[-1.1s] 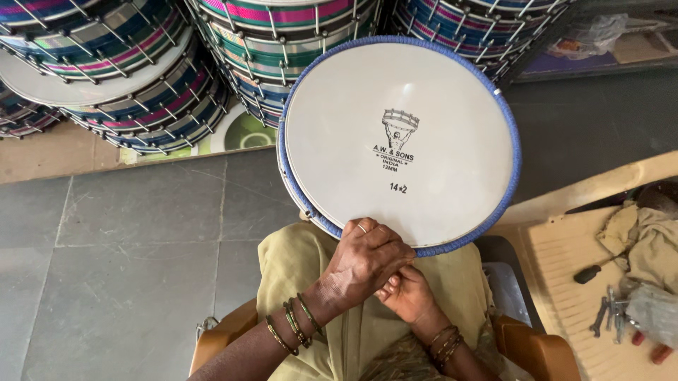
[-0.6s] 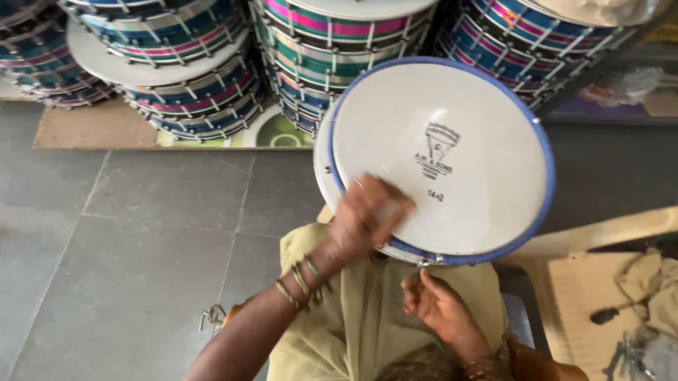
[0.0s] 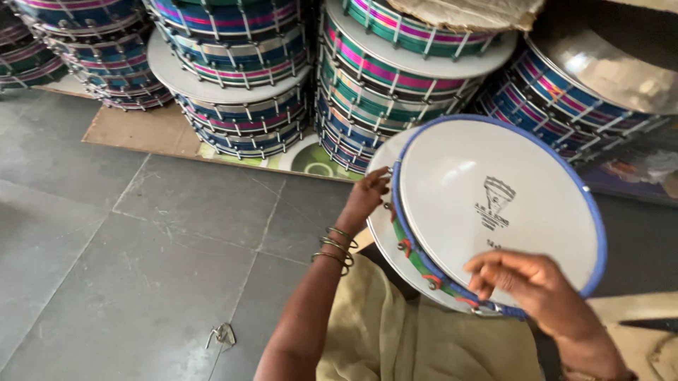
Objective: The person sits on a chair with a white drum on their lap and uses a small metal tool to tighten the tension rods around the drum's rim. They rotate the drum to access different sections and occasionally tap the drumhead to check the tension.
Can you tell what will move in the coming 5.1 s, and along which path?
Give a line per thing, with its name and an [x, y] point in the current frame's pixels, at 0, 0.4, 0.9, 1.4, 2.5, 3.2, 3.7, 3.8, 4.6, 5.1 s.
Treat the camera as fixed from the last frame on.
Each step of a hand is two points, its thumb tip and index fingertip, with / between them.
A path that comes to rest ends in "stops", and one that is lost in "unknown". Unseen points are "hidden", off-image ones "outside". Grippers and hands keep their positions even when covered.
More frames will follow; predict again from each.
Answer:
left hand: [384, 182]/[388, 170] [386, 181]/[390, 168] [385, 181]/[390, 169] [392, 178]/[398, 172] [402, 180]/[396, 175] [404, 194]/[388, 172] [400, 195]/[382, 168] [400, 196]/[383, 168] [397, 194]/[383, 184] [392, 181]/[390, 185]
right hand: [486, 273]/[471, 270] [431, 153]/[423, 149] [378, 159]/[389, 157] [392, 176]/[407, 165] [379, 128]/[388, 136] [407, 169]/[394, 165] [401, 187]/[389, 173] [400, 185]/[391, 175] [397, 188]/[391, 179] [401, 185]/[391, 164]

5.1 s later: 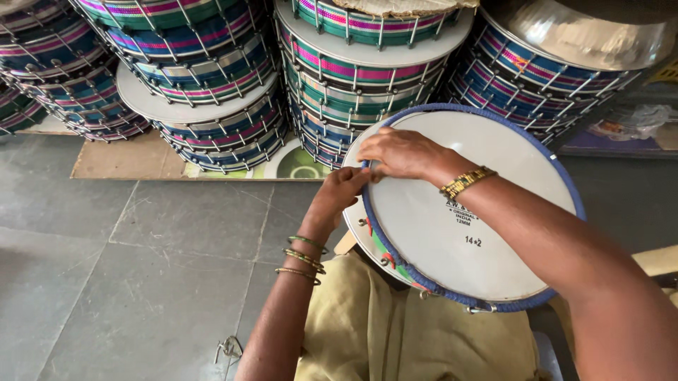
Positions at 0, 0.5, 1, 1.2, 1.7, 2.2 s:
left hand: [367, 176]/[367, 180] [360, 181]/[358, 172] [351, 175]/[357, 159] [353, 169]/[356, 160] [357, 171]/[358, 162] [358, 177]/[360, 163]
right hand: [375, 179]/[362, 159] [362, 197]/[364, 150] [360, 194]/[363, 149] [362, 192]/[365, 148] [363, 194]/[367, 151] [367, 194]/[371, 145]

